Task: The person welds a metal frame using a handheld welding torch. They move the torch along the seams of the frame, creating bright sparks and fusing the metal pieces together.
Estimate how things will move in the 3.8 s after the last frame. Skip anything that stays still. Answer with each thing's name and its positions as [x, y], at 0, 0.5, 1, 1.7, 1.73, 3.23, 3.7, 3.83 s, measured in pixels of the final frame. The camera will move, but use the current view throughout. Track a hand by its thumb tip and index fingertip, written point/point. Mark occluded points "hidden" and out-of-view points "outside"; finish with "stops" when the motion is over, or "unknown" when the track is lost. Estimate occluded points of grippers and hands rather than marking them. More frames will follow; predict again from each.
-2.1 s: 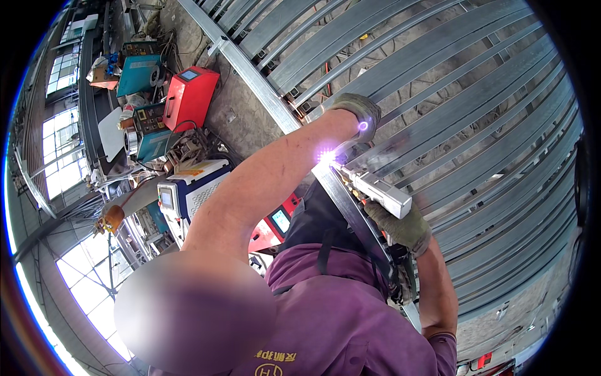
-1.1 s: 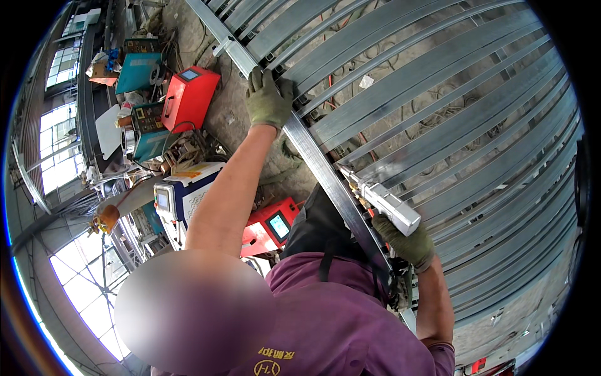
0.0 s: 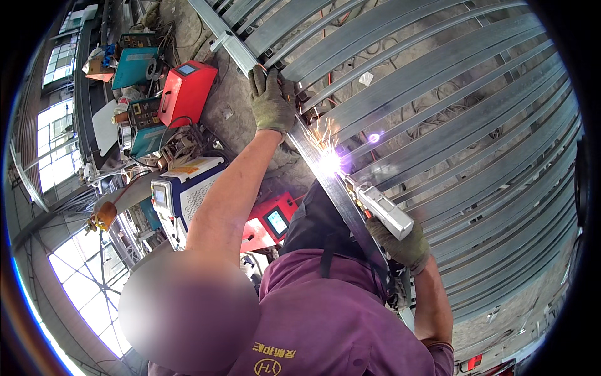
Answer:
silver handheld welding torch: [383, 208] [384, 211] [386, 212] [403, 185] [401, 180] [364, 166] stops
left hand: [290, 84]/[275, 71] [290, 84]/[274, 70] [289, 84]/[275, 70] [352, 88]/[338, 88] [358, 92]/[341, 92] [368, 111]/[354, 97] [263, 54]/[249, 55] [252, 70]/[250, 80]
right hand: [369, 229]/[373, 212] [371, 229]/[373, 213] [372, 231]/[375, 215] [392, 212]/[392, 200] [389, 204]/[390, 192] [349, 188]/[351, 173] stops

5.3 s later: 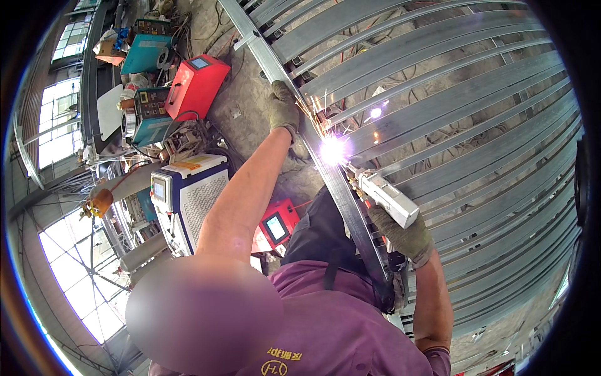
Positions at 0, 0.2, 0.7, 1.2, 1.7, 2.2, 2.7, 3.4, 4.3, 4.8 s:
silver handheld welding torch: [387, 196] [387, 197] [388, 199] [389, 200] [389, 203] [391, 205] [391, 208] [393, 211] [384, 220] [377, 221]
right hand: [373, 215]/[374, 197] [372, 216]/[374, 197] [373, 218]/[374, 199] [375, 218]/[376, 204] [375, 222]/[376, 206] [376, 225]/[378, 209] [377, 227]/[380, 210] [378, 230]/[381, 214] [369, 239]/[376, 225] [364, 239]/[375, 228]

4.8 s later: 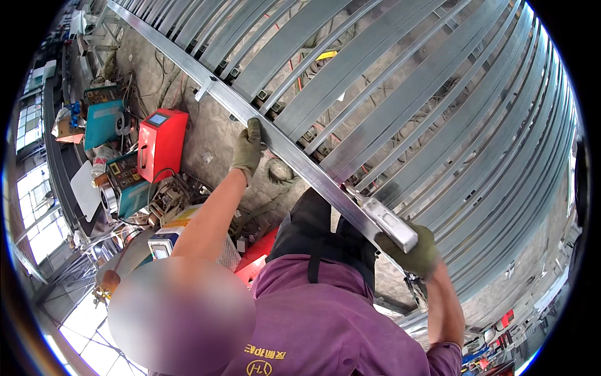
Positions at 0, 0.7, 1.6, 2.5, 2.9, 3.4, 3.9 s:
silver handheld welding torch: [387, 222] [393, 185] [369, 176] [363, 176] [364, 178] stops
left hand: [255, 121]/[261, 133] [359, 109]/[343, 106] stops
right hand: [382, 242]/[387, 228] [383, 207]/[383, 192] [360, 195]/[356, 181] [358, 195]/[356, 182] [358, 202]/[359, 184] stops

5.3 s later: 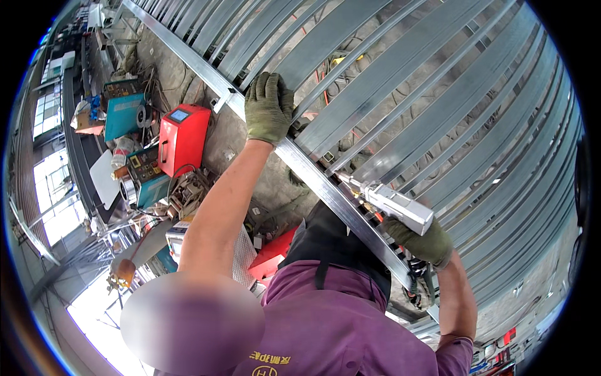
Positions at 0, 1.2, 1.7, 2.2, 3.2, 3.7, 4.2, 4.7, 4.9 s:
silver handheld welding torch: [396, 206] [388, 205] [390, 207] [429, 205] [387, 186] [388, 177] [364, 171] [356, 169] [355, 170]
left hand: [289, 93]/[277, 76] [289, 93]/[277, 77] [288, 93]/[277, 77] [285, 93]/[276, 77] [290, 96]/[277, 77] [343, 102]/[327, 92] [353, 116]/[340, 100] stops
right hand: [386, 229]/[387, 211] [378, 228]/[378, 211] [381, 230]/[380, 213] [422, 224]/[419, 219] [374, 212]/[376, 195] [376, 202]/[377, 188] [351, 192]/[352, 175] [344, 190]/[346, 176] [344, 192]/[346, 176]

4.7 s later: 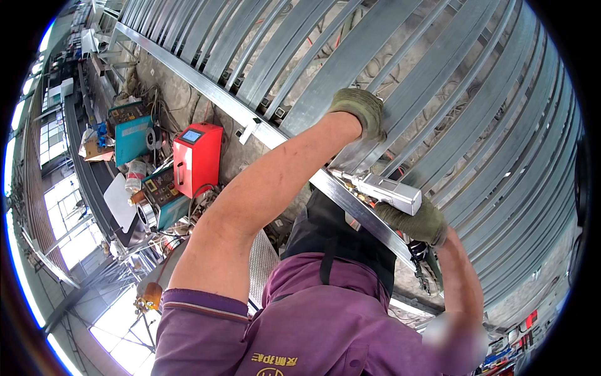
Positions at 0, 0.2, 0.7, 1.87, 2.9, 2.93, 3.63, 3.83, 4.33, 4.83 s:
silver handheld welding torch: [387, 191] [386, 192] [385, 192] [389, 194] [393, 196] [393, 196] [396, 197] [396, 198] [399, 199] [401, 201]
right hand: [378, 213]/[378, 197] [378, 214]/[378, 197] [378, 218]/[379, 200] [382, 219]/[382, 199] [385, 222]/[386, 200] [386, 222]/[386, 200] [388, 222]/[387, 201] [388, 221]/[388, 201] [390, 223]/[391, 201] [392, 223]/[393, 203]

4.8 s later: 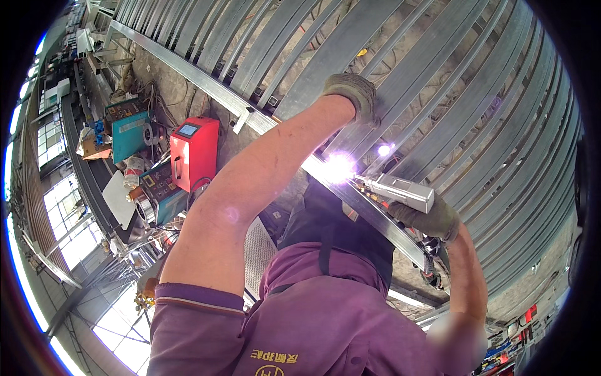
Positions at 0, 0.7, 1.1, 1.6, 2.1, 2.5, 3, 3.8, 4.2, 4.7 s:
silver handheld welding torch: [400, 191] [402, 193] [404, 195] [408, 204] [421, 196] [387, 165] [367, 159] [365, 163] stops
left hand: [374, 125]/[359, 103] [373, 123]/[359, 101] [373, 123]/[359, 102] [376, 121]/[357, 101] [342, 83]/[324, 73] [352, 100]/[342, 95] [346, 100]/[346, 95] stops
right hand: [392, 214]/[392, 193] [395, 217]/[394, 197] [396, 218]/[395, 197] [402, 227]/[402, 211] [410, 225]/[412, 206] [376, 189]/[377, 169] [356, 182]/[357, 167] [355, 188]/[357, 174] stops

